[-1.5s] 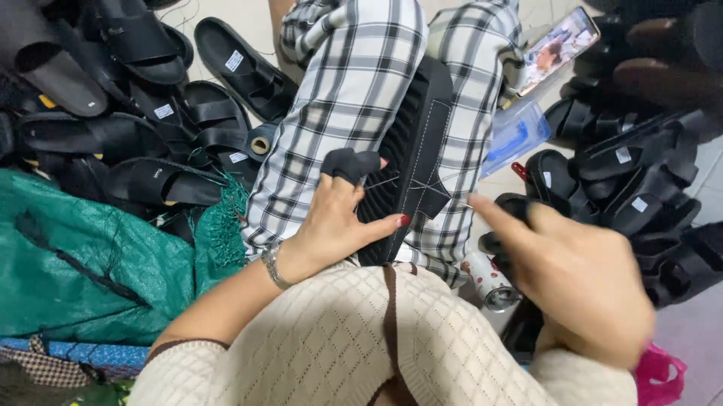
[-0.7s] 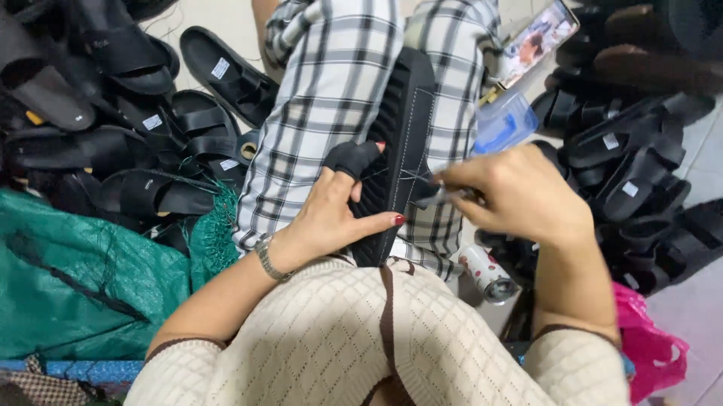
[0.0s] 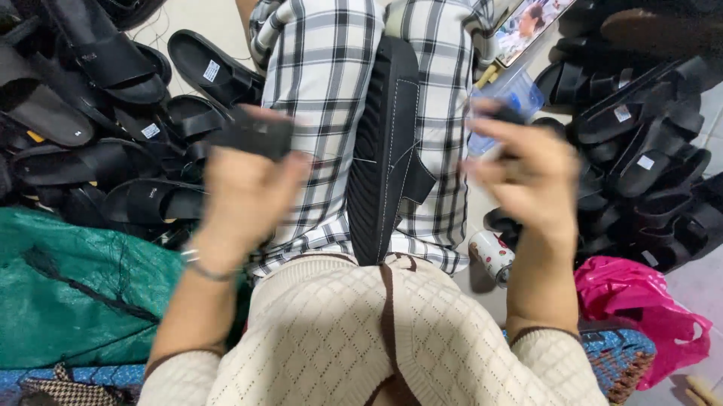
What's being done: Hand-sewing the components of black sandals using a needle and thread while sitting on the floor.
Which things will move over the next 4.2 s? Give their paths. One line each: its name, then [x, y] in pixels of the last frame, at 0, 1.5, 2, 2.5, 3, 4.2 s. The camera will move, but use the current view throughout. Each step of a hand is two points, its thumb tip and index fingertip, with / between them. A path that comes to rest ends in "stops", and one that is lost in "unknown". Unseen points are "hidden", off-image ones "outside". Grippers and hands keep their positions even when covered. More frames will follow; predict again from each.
black sandal with white stitching: [387, 152] [399, 129] [387, 140] [387, 133] [379, 132] [385, 137]
wooden-handled sewing awl: [514, 169] [421, 135] [436, 168] [438, 158] [423, 156] hidden
left hand: [295, 161]/[281, 143] [382, 229]/[363, 199] [279, 141]/[243, 64] [365, 187]/[382, 76] [379, 191]/[387, 79] [369, 189]/[367, 171]
right hand: [476, 155]/[490, 118] [403, 136]/[439, 57] [448, 179]/[429, 148] [435, 170]/[402, 144] [434, 173]/[397, 145] [406, 155]/[395, 147]

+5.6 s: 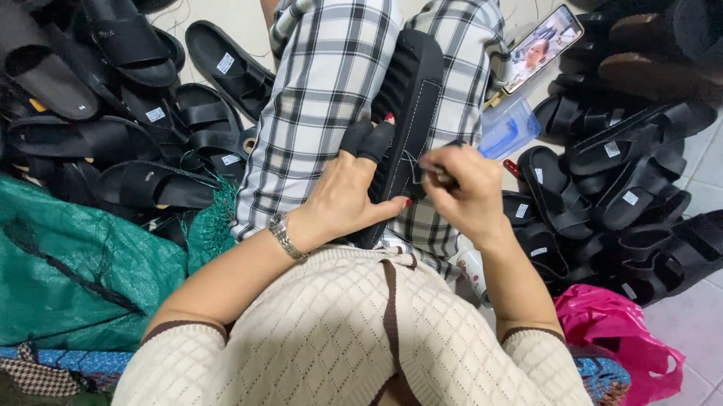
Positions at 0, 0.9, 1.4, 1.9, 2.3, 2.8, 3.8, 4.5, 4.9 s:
black sandal with white stitching: [403, 138] [414, 138] [414, 138] [414, 138] [407, 154] [404, 146] stops
wooden-handled sewing awl: [436, 174] [464, 176] [481, 178] [510, 124] [443, 129] [442, 120] hidden [485, 171] [472, 174]
white sewing thread: [409, 161] [408, 152] [413, 156] [433, 138] hidden hidden hidden [412, 135] [412, 135]
left hand: [414, 201]/[380, 158] [291, 140]/[281, 143] [358, 205]/[343, 201] [377, 204]/[343, 215] [407, 244]/[371, 206] [387, 233]/[364, 201] [184, 103]/[145, 100] [310, 271]/[329, 246] [326, 271]/[335, 262]
right hand: [433, 164]/[429, 154] [509, 144]/[507, 132] [449, 175]/[450, 174] [485, 108]/[480, 123] [392, 118]/[470, 47] [397, 112]/[449, 56] [547, 148]/[551, 114] [461, 173]/[467, 148] [451, 170]/[453, 164]

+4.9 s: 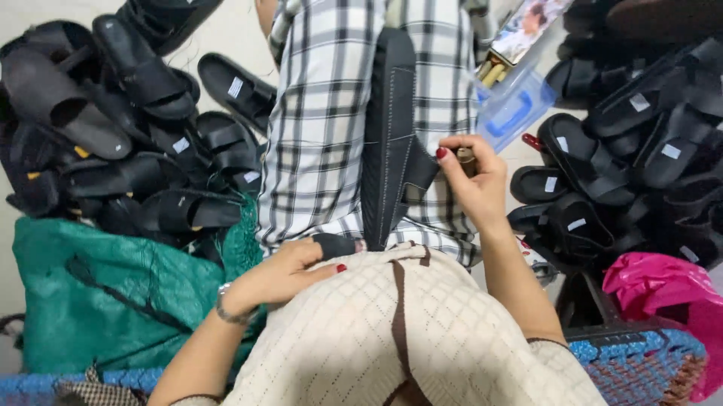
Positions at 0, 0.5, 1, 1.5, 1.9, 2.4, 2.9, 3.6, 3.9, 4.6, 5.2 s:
wooden-handled sewing awl: [464, 159] [475, 147] [475, 140] [473, 143] [473, 135] [463, 156] [427, 147] [424, 137] [408, 132] [394, 137] [432, 142]
white sewing thread: [398, 139] [398, 139] [398, 139] [398, 139] [398, 139] [387, 136] [380, 157] [380, 157] [377, 152] [366, 136] [380, 166]
left hand: [328, 269]/[338, 261] [336, 268]/[357, 249] [307, 242]/[337, 230] [327, 255]/[336, 237] [322, 251]/[334, 227] [300, 191]/[275, 175] [359, 189]/[363, 72] [360, 183]/[367, 72] [364, 180]/[369, 72] [327, 171]/[327, 163] [389, 189]/[357, 160]
right hand: [442, 157]/[443, 151] [453, 145]/[451, 136] [453, 134]/[451, 127] [449, 138]/[447, 130] [448, 129]/[449, 127] [448, 154]/[434, 121] [425, 161]/[390, 135] [430, 161]/[390, 123] [416, 151]/[387, 126] [396, 145]/[396, 133] [441, 172]/[405, 149]

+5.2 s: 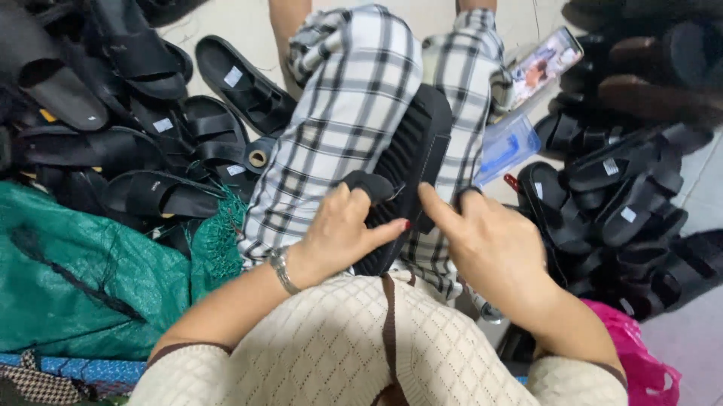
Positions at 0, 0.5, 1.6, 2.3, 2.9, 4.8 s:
wooden-handled sewing awl: [465, 188] [499, 200] [449, 184] [462, 191] [475, 197] [440, 180]
white sewing thread: [396, 192] [422, 181] [398, 166] [421, 190] [422, 211] [414, 169]
left hand: [413, 224]/[384, 188] [381, 204]/[353, 127] [380, 182]/[373, 159] [283, 148]/[272, 147] [399, 190]/[403, 199] [260, 113]/outside
right hand: [468, 218]/[439, 190] [455, 196]/[490, 153] [457, 186]/[450, 165] [503, 191]/[526, 162] [491, 181]/[475, 191] [451, 190]/[431, 159]

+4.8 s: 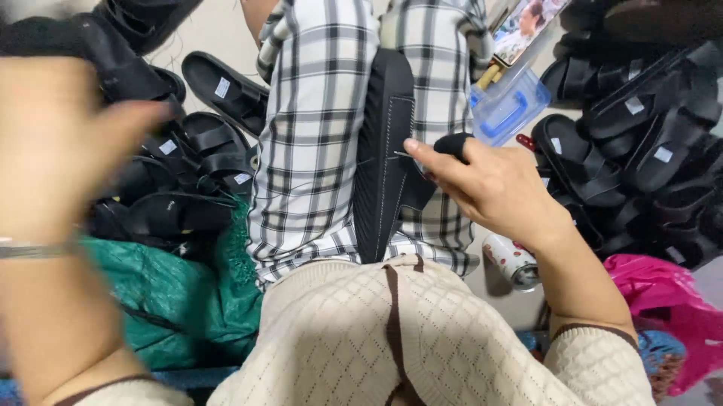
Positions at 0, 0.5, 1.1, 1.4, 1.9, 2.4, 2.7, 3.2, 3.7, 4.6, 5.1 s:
black sandal with white stitching: [386, 156] [381, 138] [374, 129] [373, 128] [377, 139] [386, 150] [386, 150] [390, 147] [395, 144] [395, 144] [385, 151]
wooden-handled sewing awl: [427, 164] [439, 142] [410, 140] [396, 139] [392, 144] [498, 185] [454, 154] [448, 174] [462, 152] [488, 112] [449, 150]
white sewing thread: [393, 158] [374, 153] [364, 152] [360, 151] [367, 145] [406, 155] [396, 153] [405, 149] [402, 140] [410, 143] [377, 155]
left hand: [220, 128]/[186, 10] [368, 187]/[377, 74] [376, 180]/[378, 76] [352, 164]/[335, 142] [374, 178]/[364, 154] [369, 183]/[327, 113] [383, 186]/[356, 115] [374, 172]/[369, 141] [287, 145]/[283, 113] [331, 226]/[317, 244] [369, 192]/[359, 80]
right hand: [442, 171]/[413, 142] [433, 156]/[402, 134] [412, 155]/[389, 133] [404, 138]/[402, 128] [409, 148]/[396, 136] [458, 199]/[469, 153] [416, 157]/[433, 116] [457, 169]/[439, 150] [493, 143]/[501, 88] [454, 103]/[453, 98] [437, 164]/[410, 137]

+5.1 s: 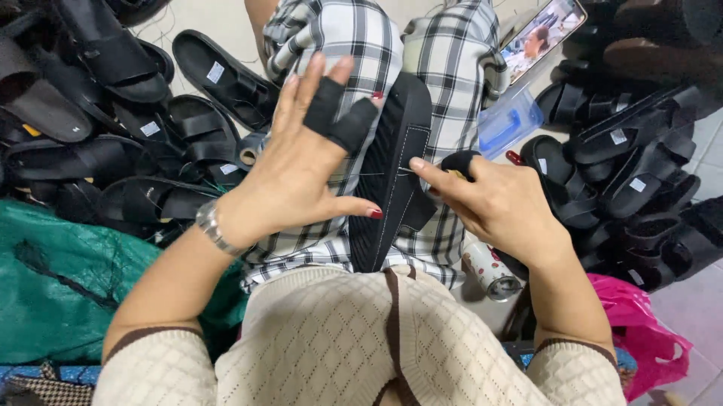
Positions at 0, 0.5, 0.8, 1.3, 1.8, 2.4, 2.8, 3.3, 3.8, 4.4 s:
wooden-handled sewing awl: [454, 176] [452, 173] [437, 177] [424, 165] [446, 175] [475, 188] [496, 198] [467, 199] [535, 200] [505, 162]
white sewing thread: [384, 174] [384, 174] [384, 170] [384, 162] [385, 161] [387, 160] [412, 173] [411, 170] [410, 167] [416, 175]
left hand: [370, 210]/[371, 97] [377, 207]/[393, 103] [393, 215]/[397, 111] [361, 207]/[367, 192] [399, 206]/[379, 189] [395, 202]/[362, 191] [359, 206]/[331, 137] [369, 191]/[355, 151] [280, 140]/[262, 129] [391, 185]/[380, 138]
right hand: [441, 187]/[417, 159] [451, 187]/[412, 158] [445, 198]/[410, 164] [426, 174]/[431, 159] [430, 173]/[421, 160] [452, 189]/[413, 153] [443, 205]/[483, 163] [460, 191]/[443, 177] [498, 171]/[507, 137] [464, 162]/[459, 167]

